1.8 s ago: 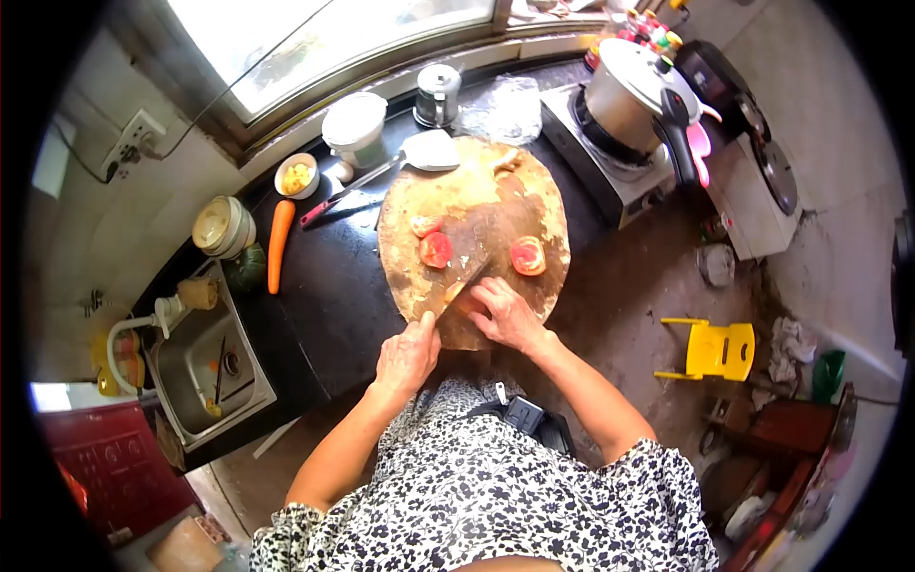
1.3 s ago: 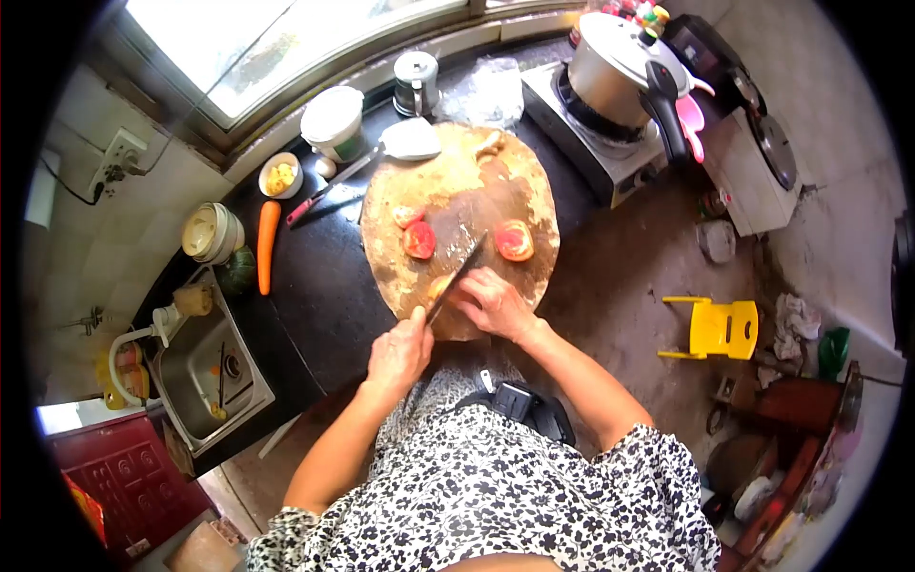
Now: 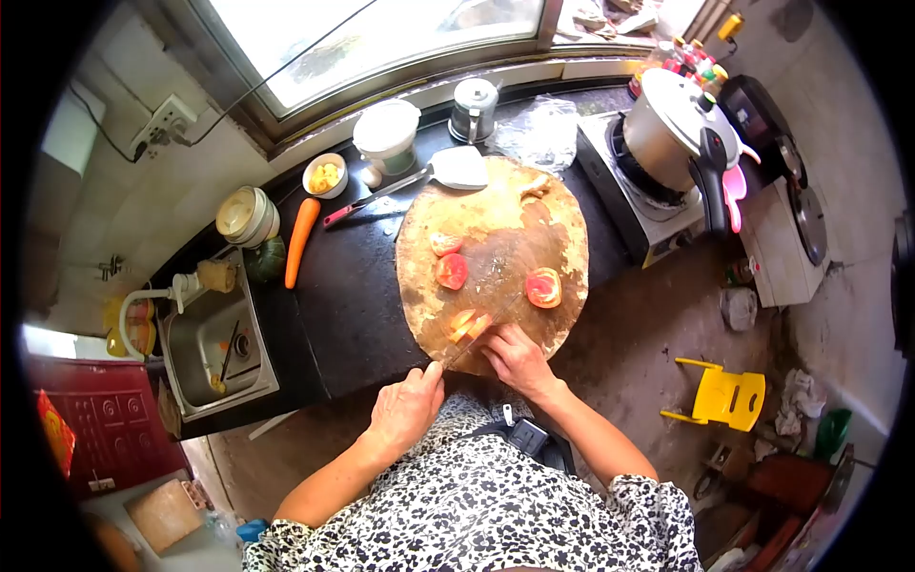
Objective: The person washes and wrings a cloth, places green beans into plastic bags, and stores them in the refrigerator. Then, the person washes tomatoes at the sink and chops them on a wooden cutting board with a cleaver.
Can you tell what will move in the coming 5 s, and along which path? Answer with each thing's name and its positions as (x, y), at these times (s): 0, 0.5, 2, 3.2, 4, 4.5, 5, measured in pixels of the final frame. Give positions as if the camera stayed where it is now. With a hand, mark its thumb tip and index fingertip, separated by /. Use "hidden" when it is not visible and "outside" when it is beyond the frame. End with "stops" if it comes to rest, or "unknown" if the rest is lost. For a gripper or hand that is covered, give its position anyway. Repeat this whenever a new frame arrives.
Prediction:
cleaver: (469, 340) (464, 341) (478, 287) (486, 302) (508, 302) (511, 312) (499, 311)
orange-red tomato half: (473, 327) (471, 327) (481, 308) (464, 306) stops
large tomato half: (543, 287) (543, 287) (543, 287) (505, 304) (510, 312) stops
left hand: (439, 384)/(433, 375) (446, 386)/(439, 379) (456, 352)/(448, 341) (469, 360)/(463, 354) (481, 353)/(475, 350) (485, 361)/(479, 356) (471, 370)/(464, 364)
right hand: (493, 353)/(488, 340) (495, 346)/(485, 340) (485, 326)/(484, 295) (516, 308)/(523, 296) (525, 317)/(532, 308) (524, 322)/(532, 311) (507, 329)/(530, 303)

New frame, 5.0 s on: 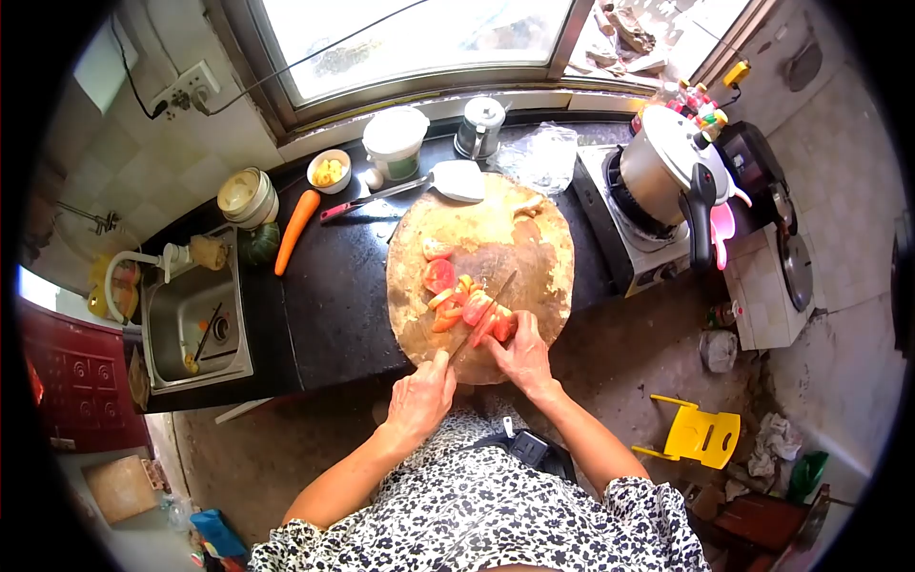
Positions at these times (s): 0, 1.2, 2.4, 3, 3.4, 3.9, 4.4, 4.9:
cleaver: (483, 316) (489, 331) (480, 303) (420, 294) (411, 324) (467, 336) (494, 319) (505, 323)
large tomato half: (495, 323) (495, 323) (490, 309) (474, 294) stops
small pale tomato piece: (436, 249) (436, 249) (436, 249) (439, 245) (441, 243) (524, 246) (524, 318) (524, 317)
left hand: (450, 372)/(443, 365) (463, 371)/(457, 367) (445, 355)/(439, 350) (407, 356)/(398, 354) (402, 379)/(393, 381) (438, 387)/(428, 384) (460, 369)/(449, 364) (474, 367)/(465, 363)
right hand: (488, 338)/(513, 315) (514, 337)/(519, 328) (500, 319)/(494, 307) (475, 313)/(489, 273) (432, 250)/(445, 242) (498, 262)/(516, 242) (517, 326)/(529, 314) (527, 332)/(535, 320)

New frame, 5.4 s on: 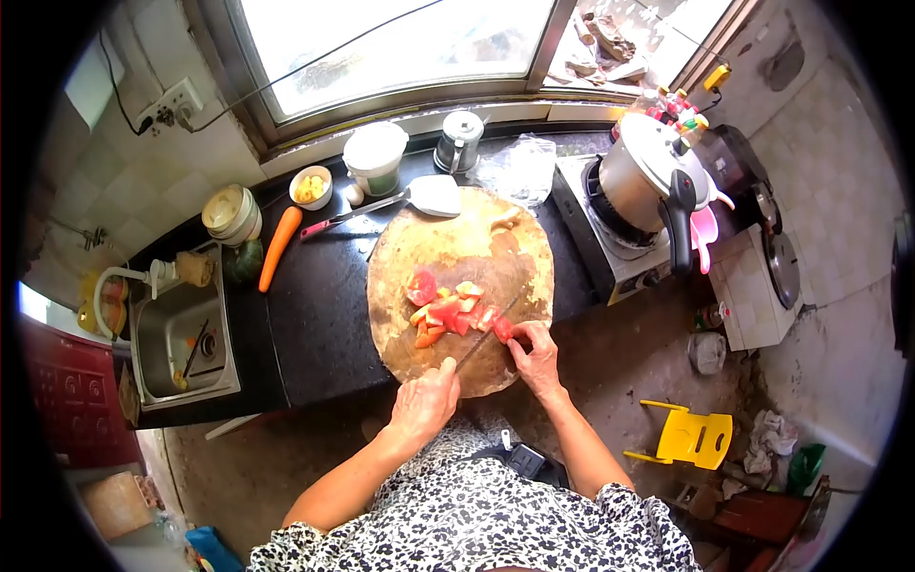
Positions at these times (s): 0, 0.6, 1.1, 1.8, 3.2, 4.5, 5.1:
cleaver: (486, 333) (411, 310) (397, 326) (468, 322) (493, 327) (426, 305) (412, 297)
red tomato half: (422, 289) (429, 276) (435, 264) (491, 335) (498, 349) (488, 327) hidden
small pale tomato piece: (500, 327) (482, 317) (482, 325) hidden hidden hidden hidden
left hand: (456, 379)/(447, 375) (398, 370)/(389, 370) (384, 389)/(378, 388) (439, 378)/(430, 372) (461, 376)/(451, 372) (406, 364)/(398, 357) (396, 363)/(388, 357)
right hand: (511, 340)/(516, 333) (483, 302)/(481, 295) (423, 273)/(431, 260) (499, 334)/(507, 323) (512, 349)/(519, 351) (481, 348)/(496, 315) (489, 283)/(488, 272)

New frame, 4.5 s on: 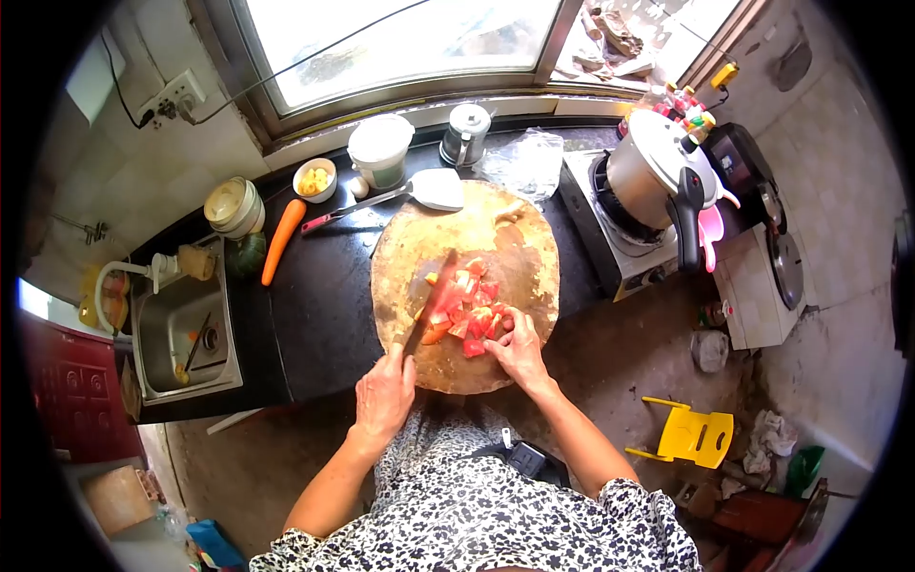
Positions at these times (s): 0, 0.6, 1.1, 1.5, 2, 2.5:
cleaver: (432, 300) (418, 292) (420, 308) (465, 288) (502, 307) (403, 303)
left hand: (411, 360)/(403, 353) (401, 359)/(393, 353) (410, 363)/(402, 350) (442, 356)/(433, 345) (477, 355)/(469, 348) (411, 352)/(402, 345)
right hand: (486, 343)/(502, 311) (495, 279)/(494, 267) (520, 285)/(520, 280) (504, 272)/(503, 260) (522, 306)/(529, 289) (503, 314)/(511, 290)

